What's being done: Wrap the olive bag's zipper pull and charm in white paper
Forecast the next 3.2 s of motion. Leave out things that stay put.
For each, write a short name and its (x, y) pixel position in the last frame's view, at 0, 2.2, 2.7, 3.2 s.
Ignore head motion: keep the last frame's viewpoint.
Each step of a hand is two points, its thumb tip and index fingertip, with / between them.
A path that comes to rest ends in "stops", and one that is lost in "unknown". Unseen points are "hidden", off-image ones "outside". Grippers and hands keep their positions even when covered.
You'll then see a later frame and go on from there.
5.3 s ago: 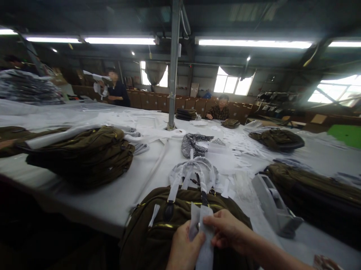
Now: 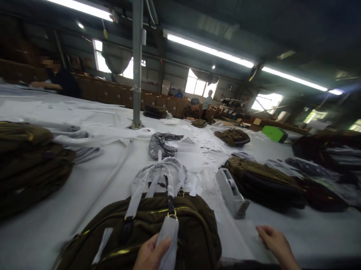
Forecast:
wide white wrapping paper: (168, 242) (167, 241) (172, 258) (164, 262)
left hand: (173, 236)/(174, 241) (168, 230)/(178, 243) (174, 239)/(174, 241) outside
right hand: (256, 224)/(257, 232) (175, 228)/(177, 232) unknown

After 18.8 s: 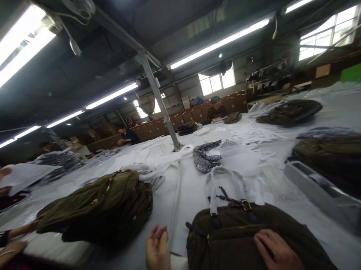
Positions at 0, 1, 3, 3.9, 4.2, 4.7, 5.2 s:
olive bag with gold zippers: hidden (245, 246) (241, 229) (244, 215) (246, 206) (245, 204) (246, 196)
left hand: (163, 231)/(156, 227) (236, 212)/(237, 197) (247, 209)/(246, 204) (222, 172)/(220, 168) (219, 160)/(218, 160) (219, 161)/(218, 159) (219, 161)/(217, 162)

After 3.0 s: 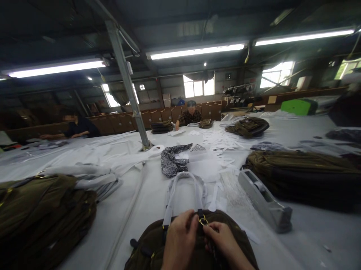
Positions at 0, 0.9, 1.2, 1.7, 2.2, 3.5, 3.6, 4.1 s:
olive bag with gold zippers: (189, 244) (197, 224) (200, 214) (198, 214) (199, 208) (188, 244) (179, 250) (174, 261)
narrow white paper strip: (213, 200) (213, 200) (213, 200) (213, 200) hidden (202, 225) (199, 219) (193, 196)
left hand: (197, 221)/(198, 215) (185, 177)/(184, 173) (184, 164)/(183, 165) (181, 167)/(182, 165) (180, 168)/(178, 169) (189, 190)/(187, 193) (188, 191)/(187, 193) (186, 198)/(188, 196)
right hand: (203, 225)/(204, 232) (220, 216)/(217, 218) (209, 180)/(208, 171) (197, 170)/(195, 167) (211, 189)/(211, 192) (199, 208)/(196, 204) (200, 213)/(196, 206) (194, 210)/(190, 208)

